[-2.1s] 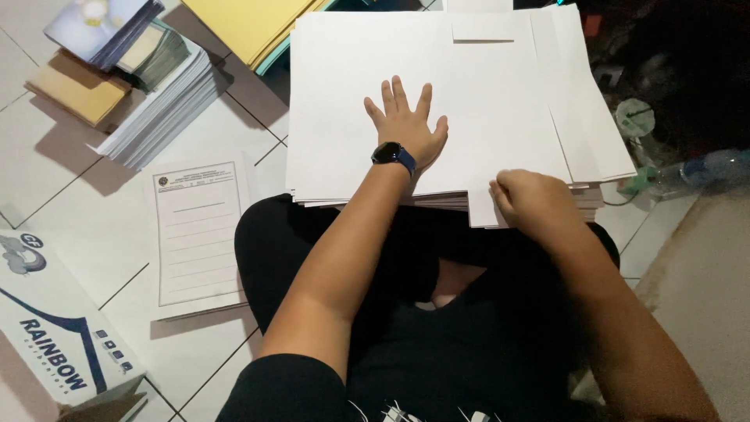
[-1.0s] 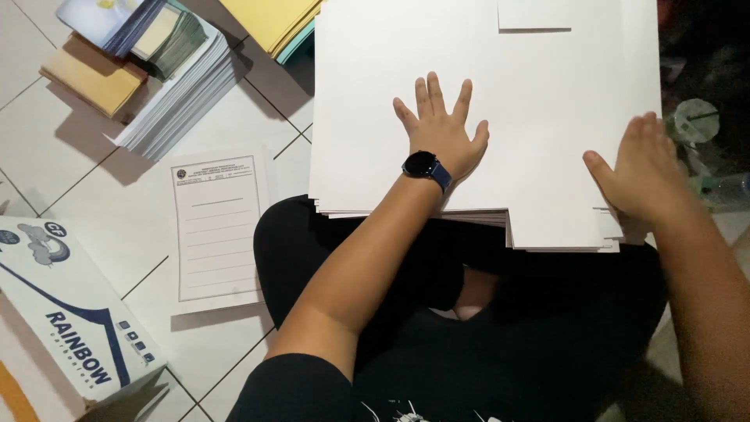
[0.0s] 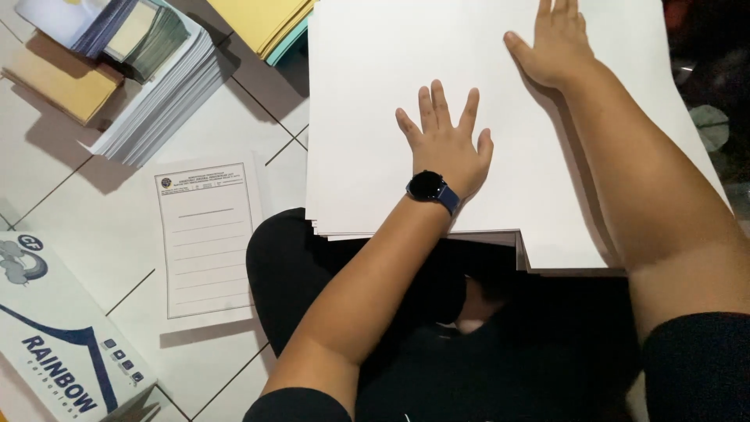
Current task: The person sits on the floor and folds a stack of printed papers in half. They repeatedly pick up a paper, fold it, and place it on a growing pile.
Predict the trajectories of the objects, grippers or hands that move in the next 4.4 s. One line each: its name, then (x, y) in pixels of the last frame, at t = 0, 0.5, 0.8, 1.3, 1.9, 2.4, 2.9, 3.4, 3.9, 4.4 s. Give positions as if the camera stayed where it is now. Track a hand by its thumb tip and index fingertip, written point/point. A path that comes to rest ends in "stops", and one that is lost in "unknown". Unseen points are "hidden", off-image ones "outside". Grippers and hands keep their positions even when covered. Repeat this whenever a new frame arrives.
white paper folder with flaps: (492, 111) (494, 123) (486, 116) (472, 110) stops
white folder with printed cover: (207, 243) (207, 243) (207, 243) (207, 243) (207, 243) (207, 243) (207, 243) (218, 235) stops
left hand: (485, 131)/(473, 89) (483, 129)/(474, 90) (485, 127)/(474, 90) (499, 179)/(495, 140) (503, 17)/outside (502, 135)/(497, 98) (285, 250)/(289, 233) (203, 288)/(161, 294) (193, 285)/(168, 289) (165, 293)/(154, 290)
right hand: (505, 36)/outside (506, 22)/outside (593, 114)/(652, 81) (576, 194)/(636, 161) (568, 193)/(627, 159) (571, 190)/(622, 167) (350, 260)/(381, 202) (256, 323)/(252, 294) stops

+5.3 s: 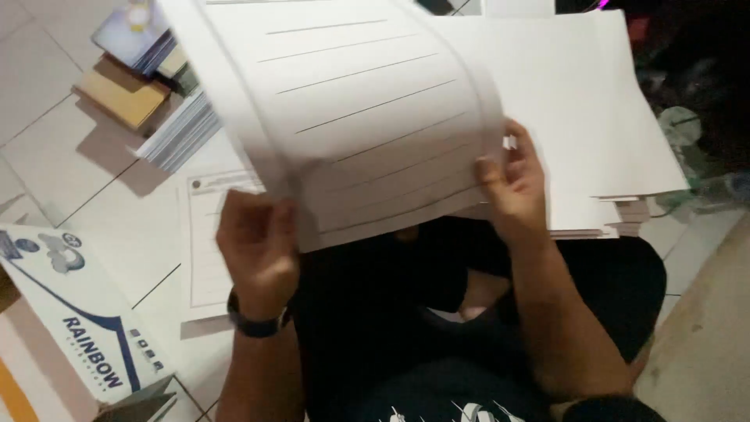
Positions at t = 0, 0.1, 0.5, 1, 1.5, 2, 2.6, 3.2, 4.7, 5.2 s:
white folder with printed cover: (352, 105) (483, 91) (549, 107) (549, 105) (549, 104) (549, 102) (538, 77) (478, 109) (482, 114) (474, 126)
left hand: (283, 207)/(272, 218) (387, 156)/(386, 168) (482, 147)/(475, 117) (487, 160)/(481, 120) (489, 161)/(480, 124) (488, 162)/(478, 125) (467, 141)/(480, 121) (477, 86)/(475, 55) (475, 101)/(466, 72) (481, 105)/(474, 72)
right hand: (477, 161)/(487, 125) (576, 143)/(608, 91) (626, 151)/(636, 130) (620, 152)/(635, 141) (628, 152)/(639, 138) (635, 146)/(634, 152) (514, 149)/(487, 144) (473, 189)/(469, 149) (578, 154)/(605, 131) (560, 51)/(571, 21)

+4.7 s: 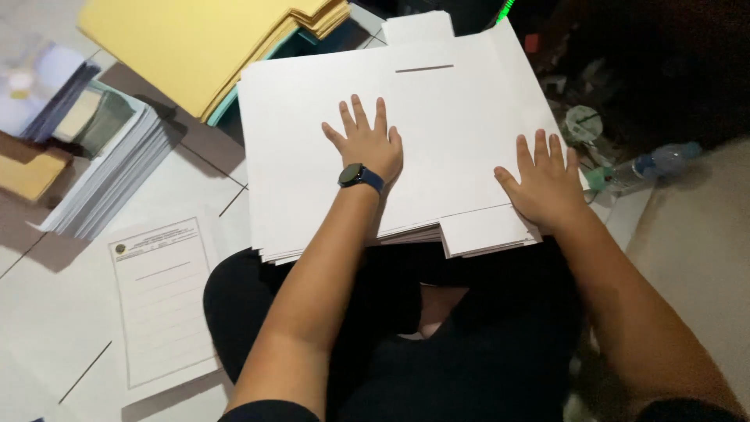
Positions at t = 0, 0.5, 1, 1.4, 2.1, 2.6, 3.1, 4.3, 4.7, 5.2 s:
white folder with printed cover: (404, 141) (400, 167) (391, 158) (401, 147) (416, 151) (415, 168) (406, 159) (403, 140) stops
left hand: (393, 131)/(381, 103) (401, 132)/(390, 101) (394, 129)/(389, 100) (394, 131)/(385, 102) (398, 130)/(388, 100) (394, 131)/(385, 100) (395, 129)/(387, 101) (403, 69)/(381, 44) (396, 190)/(380, 160) (166, 329)/(136, 332)
right hand: (496, 170)/(518, 144) (468, 72)/(474, 43) (490, 137)/(493, 100) (496, 240)/(499, 166) (410, 115)/(441, 78) (397, 59)/(409, 51) (488, 113)/(522, 91) (485, 177)/(515, 146) (472, 179)/(502, 152) (221, 362)/(212, 320)

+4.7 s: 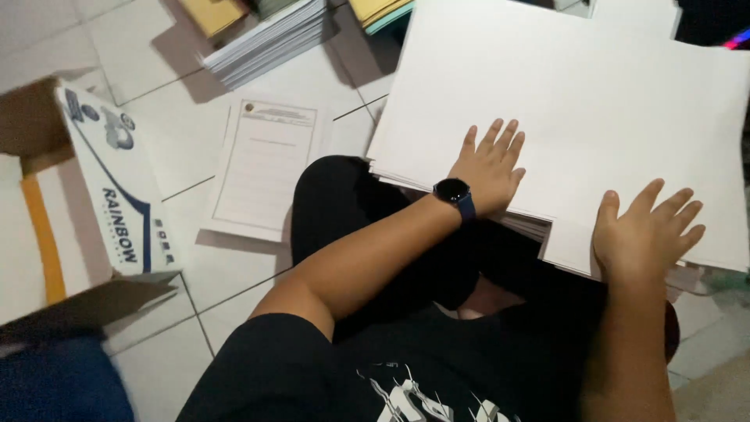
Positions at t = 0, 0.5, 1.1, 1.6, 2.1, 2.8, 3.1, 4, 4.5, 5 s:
white folder with printed cover: (265, 166) (265, 166) (271, 161) (187, 94) (436, 33) (635, 145) (649, 140) (635, 137) (637, 134) (630, 135)
left hand: (521, 167)/(520, 131) (256, 188)/(234, 178) (235, 196)/(211, 192) (155, 187)/(160, 178) (335, 144)/(340, 155) (548, 145)/(558, 113) (560, 155)/(560, 106) (550, 162)/(556, 106) stops
right hand: (608, 194)/(658, 183) (292, 234)/(300, 198) (282, 250)/(288, 229) (258, 194)/(283, 150) (567, 163)/(608, 100) (691, 195)/(726, 166) (709, 197)/(735, 163) (705, 195)/(722, 185) (707, 208)/(735, 211) (690, 214)/(691, 206)

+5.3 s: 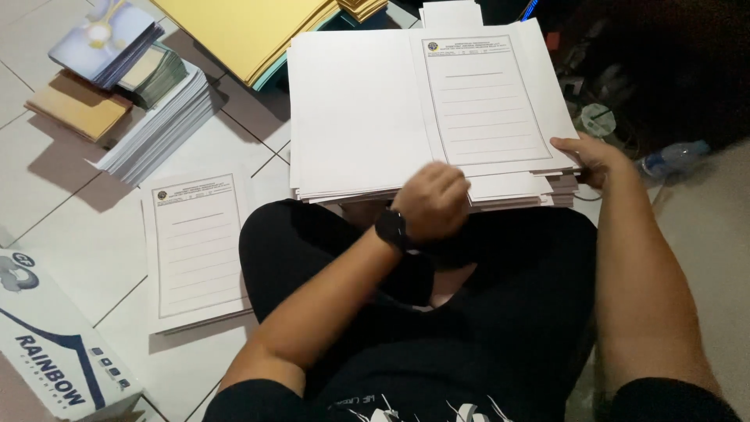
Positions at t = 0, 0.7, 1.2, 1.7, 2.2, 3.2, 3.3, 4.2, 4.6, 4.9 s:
white folder with printed cover: (486, 103) (485, 115) (489, 102) (493, 125) (490, 122) (488, 117) (486, 116) (471, 99) (432, 100) (417, 116)
left hand: (458, 185)/(460, 189) (400, 264)/(402, 247) (405, 220)/(397, 219) (355, 196)/(348, 189) (433, 155)/(433, 145) (425, 143)/(420, 117) (425, 143)/(420, 117) (427, 140)/(421, 119) (401, 139)/(399, 119) (253, 95)/(312, 98)
right hand: (549, 141)/(548, 135) (552, 149)/(566, 154) (557, 139)/(554, 130) (562, 157)/(562, 151) (559, 158)/(585, 140) (560, 140)/(554, 126) (553, 135)/(549, 121) (538, 132)/(520, 116) (430, 135)/(424, 124) (400, 189)/(406, 163)

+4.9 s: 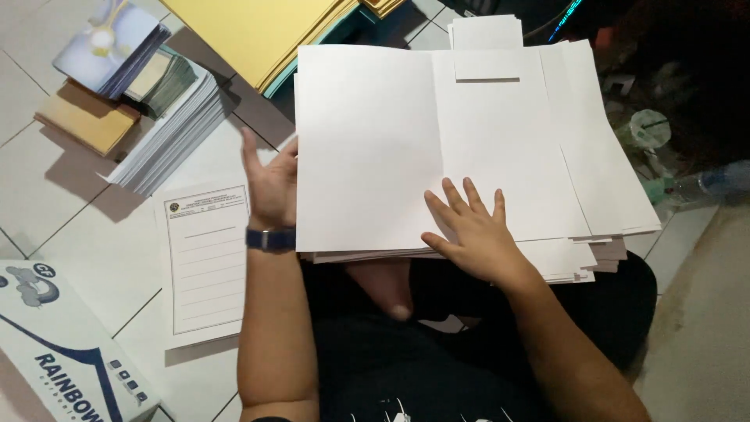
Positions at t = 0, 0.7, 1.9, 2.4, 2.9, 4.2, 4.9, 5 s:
white folder with printed cover: (443, 150) (442, 157) (439, 161) (438, 159) (443, 160) (449, 161) (442, 168) (443, 167)
left hand: (257, 132)/(324, 125) (468, 125)/(464, 98) (466, 123)/(456, 93) (464, 126)/(455, 93) (462, 125)/(454, 94) (464, 122)/(447, 95) (453, 120)/(443, 91) (454, 121)/(444, 91)
right hand: (420, 234)/(428, 197) (469, 212)/(478, 188) (556, 148)/(569, 120) (553, 136)/(565, 107) (541, 95)/(552, 63) (483, 166)/(517, 131) (479, 74)/(490, 45) (478, 66)/(491, 47)

